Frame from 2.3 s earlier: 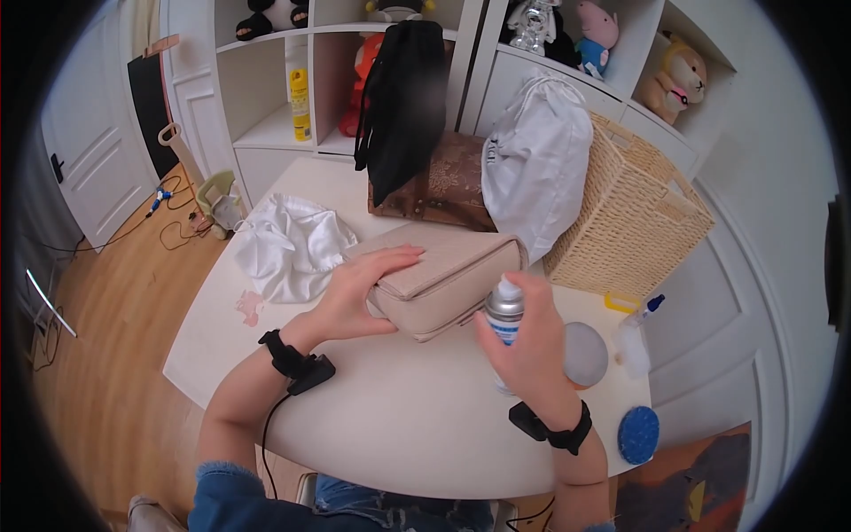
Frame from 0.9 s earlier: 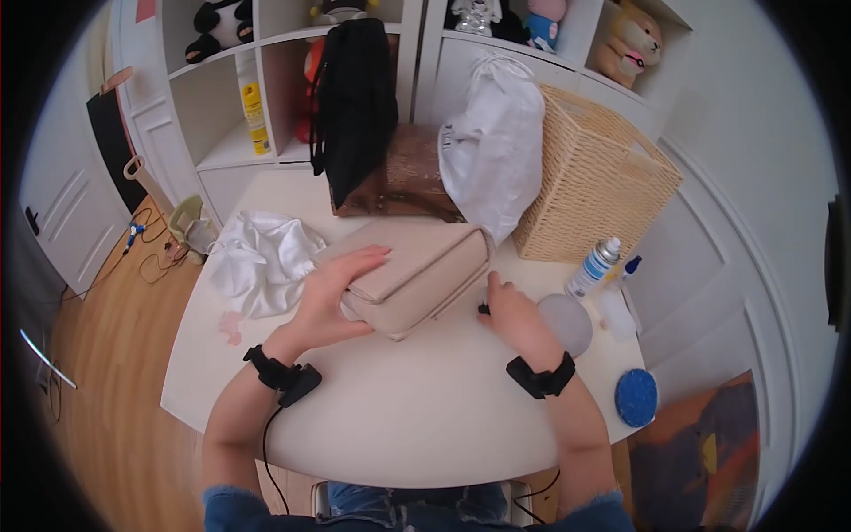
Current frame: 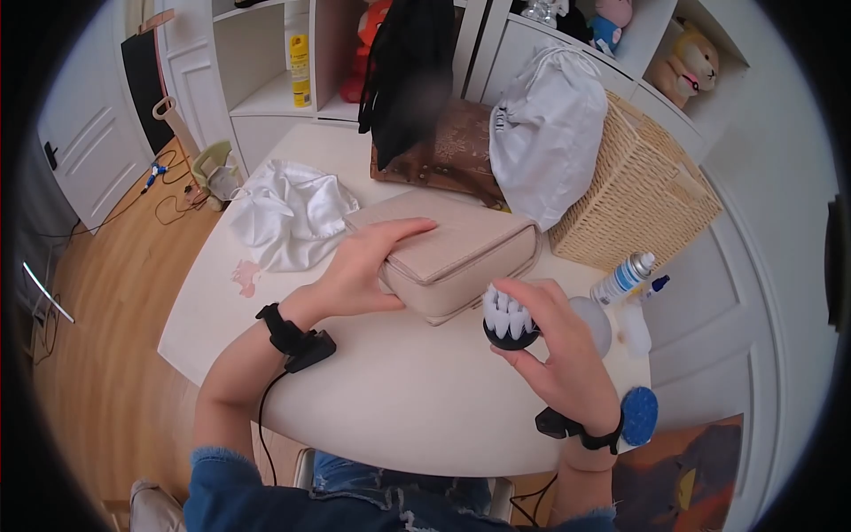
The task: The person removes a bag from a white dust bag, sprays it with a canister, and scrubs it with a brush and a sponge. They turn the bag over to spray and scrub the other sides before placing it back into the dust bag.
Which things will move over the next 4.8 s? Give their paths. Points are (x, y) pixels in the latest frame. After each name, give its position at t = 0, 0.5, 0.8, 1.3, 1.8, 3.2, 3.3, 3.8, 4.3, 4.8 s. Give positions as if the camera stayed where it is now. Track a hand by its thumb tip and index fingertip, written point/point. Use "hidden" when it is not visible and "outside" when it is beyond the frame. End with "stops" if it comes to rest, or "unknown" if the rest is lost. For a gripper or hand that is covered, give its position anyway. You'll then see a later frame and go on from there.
round black brush with white bristles: (509, 321) (490, 340) (495, 325) (472, 316) (568, 248) (546, 275) (516, 294) (513, 274) (538, 265) (531, 265)
left hand: (413, 294)/(430, 223) (412, 295)/(432, 226) (413, 300)/(434, 233) (410, 297)/(435, 230) (415, 300)/(433, 227) (380, 248)/(453, 266) (377, 251)/(449, 267) (380, 257)/(443, 277) stops
right hand: (500, 349)/(509, 283) (497, 368)/(491, 305) (499, 350)/(498, 302) (471, 335)/(480, 285) (566, 239)/(547, 230) (531, 267)/(533, 247) (502, 288)/(513, 263) (513, 281)/(518, 267) (564, 255)/(544, 250) (557, 255)/(536, 250)

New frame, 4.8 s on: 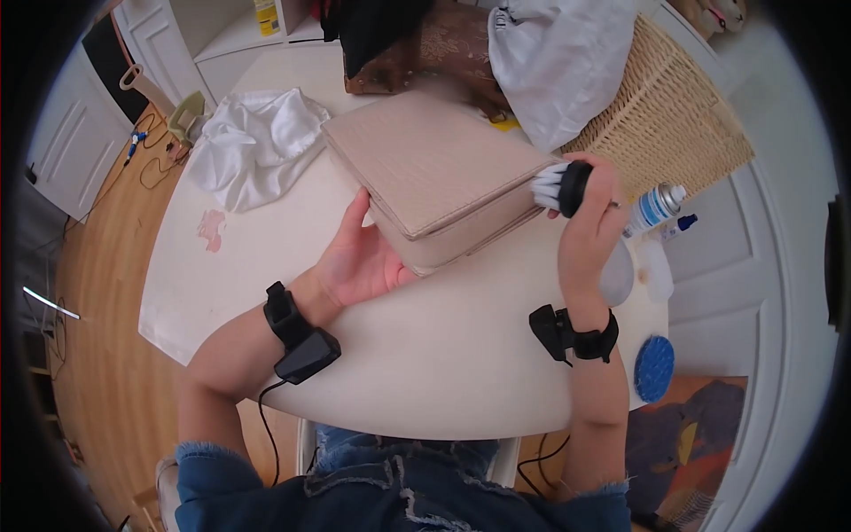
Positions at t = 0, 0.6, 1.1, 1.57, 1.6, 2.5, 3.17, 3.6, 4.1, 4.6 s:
round black brush with white bristles: (562, 188) (568, 194) (530, 229) (413, 292) (416, 290) (547, 197) (510, 213) (497, 214) (567, 193) (567, 192)
left hand: (351, 181)/(432, 198) (347, 180)/(430, 195) (341, 178)/(428, 192) (343, 179)/(427, 192) (342, 180)/(427, 192) (352, 178)/(434, 193) (353, 176)/(435, 191) (351, 179)/(431, 193) (369, 182)/(435, 197) (374, 183)/(438, 200)
right hand: (586, 176)/(557, 168) (581, 185)/(569, 177) (533, 223)/(536, 200) (428, 305)/(415, 270) (430, 303)/(416, 269) (576, 173)/(568, 161) (545, 201)/(548, 179) (562, 209)/(565, 191) (562, 175)/(559, 188) (600, 252)/(626, 232)

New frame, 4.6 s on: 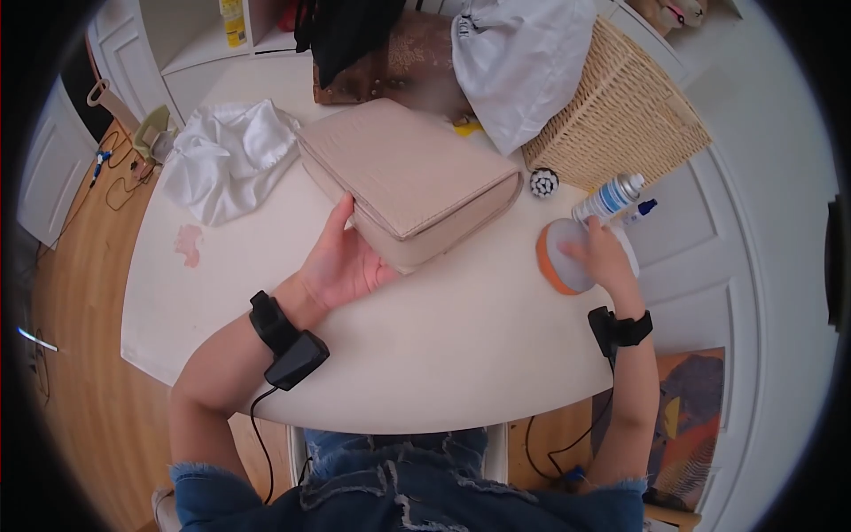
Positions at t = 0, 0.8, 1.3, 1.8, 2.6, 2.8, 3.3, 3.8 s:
beige leather handbag: (407, 180) (388, 161) (392, 169) (393, 176) (401, 177) stops
round orange and gray sponge: (568, 255) (323, 272) (423, 233) (529, 178) (512, 210) (542, 179) (568, 164) (564, 179)
left hand: (350, 188)/(411, 201) (341, 189)/(403, 196) (341, 191)/(406, 199) (341, 186)/(408, 198) (332, 188)/(402, 197) stops
right hand: (565, 241)/(589, 221) (505, 237)/(513, 192) (517, 240)/(533, 196) (587, 185)/(600, 156) (569, 194)/(574, 162) (582, 181)/(591, 149) (616, 187)/(623, 157) (608, 188)/(608, 159)

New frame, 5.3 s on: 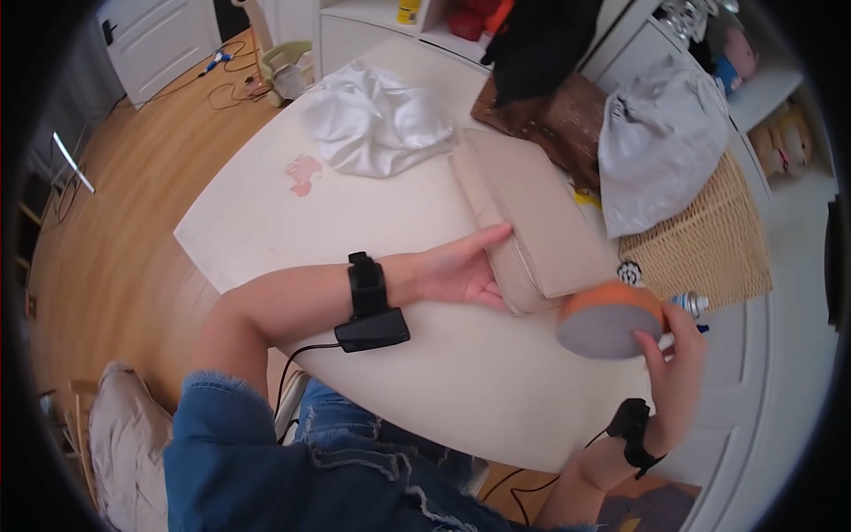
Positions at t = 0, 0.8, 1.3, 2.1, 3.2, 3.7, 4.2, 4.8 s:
beige leather handbag: (532, 219) (527, 218) (552, 273) (538, 330) (540, 337) (489, 367) (520, 326) (511, 317)
white satin Coach dust bag: (375, 120) (375, 120) (375, 120) (376, 105) (387, 194) (392, 196) (472, 275) (447, 288)
left hand: (505, 217)/(540, 251) (506, 219)/(539, 255) (519, 254)/(541, 305) (387, 123)/(380, 117) (364, 110)/(359, 102) (442, 104)/(413, 104) (398, 432)/(376, 409) (453, 460)/(464, 450)
right hand: (639, 336)/(658, 310) (602, 237)/(588, 250) (600, 316)/(583, 306) (559, 382)/(546, 364) (562, 381)/(553, 355) (535, 417)/(521, 371) (550, 379)/(530, 346) (525, 354)/(534, 331)

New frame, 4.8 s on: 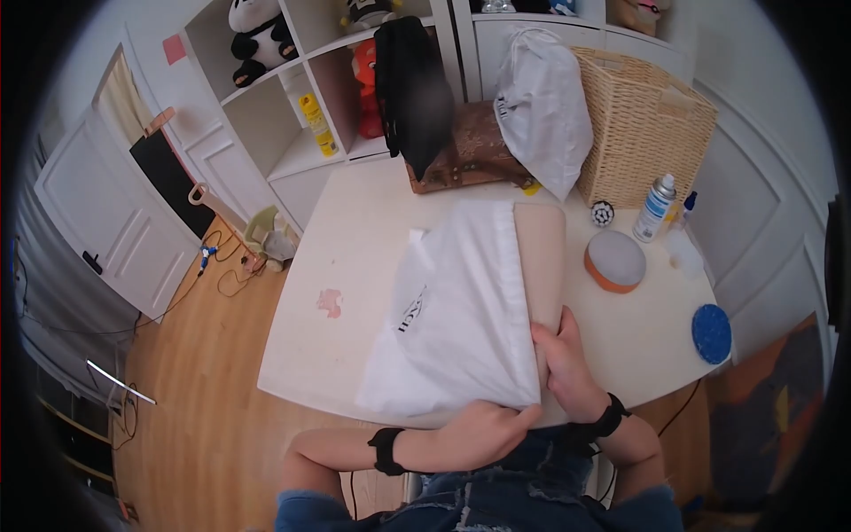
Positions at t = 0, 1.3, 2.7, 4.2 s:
white satin Coach dust bag: (452, 313) (421, 351) (567, 271) (431, 303)
left hand: (525, 425)/(527, 412) (489, 191)/(464, 187) (520, 442)/(506, 422) (372, 405)/(367, 399)
right hand: (526, 320)/(534, 303) (482, 379)/(529, 337) (520, 384)/(524, 357) (559, 313)/(556, 301)

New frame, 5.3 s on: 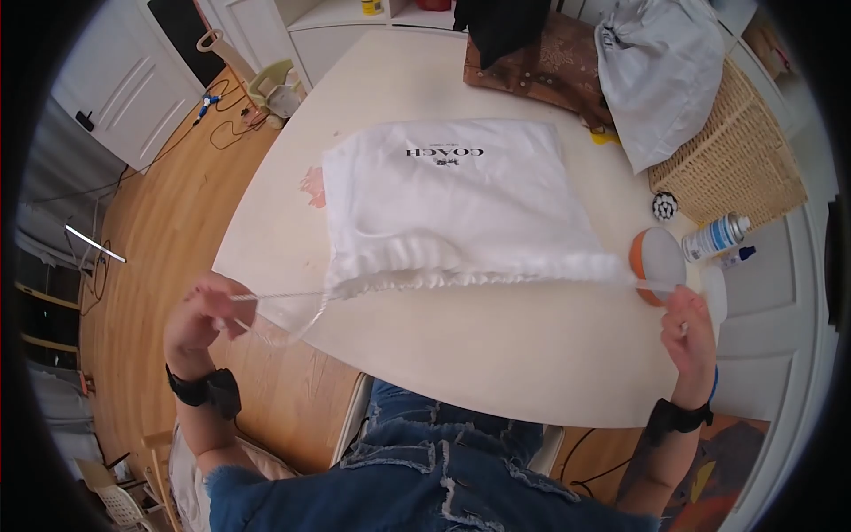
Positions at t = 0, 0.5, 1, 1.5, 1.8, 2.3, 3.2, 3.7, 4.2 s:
white satin Coach dust bag: (452, 206) (452, 195) (453, 194) (459, 188) (471, 197) (534, 216) (555, 218) (571, 213) (651, 159)
left hand: (220, 299)/(225, 319) (168, 233)/(165, 252) (259, 187)/(273, 184) (372, 174)/(363, 172) (367, 170)/(398, 196) (519, 267)/(554, 278) (477, 144)/(528, 176) (462, 165)/(499, 187) (464, 169)/(508, 192)
right hand: (674, 298)/(674, 311) (716, 304)/(716, 308) (608, 306)/(611, 283) (559, 247)/(531, 208) (586, 257)/(571, 216) (608, 236)/(590, 212) (596, 325)/(639, 205) (588, 342)/(664, 284) (714, 259)/(763, 228)

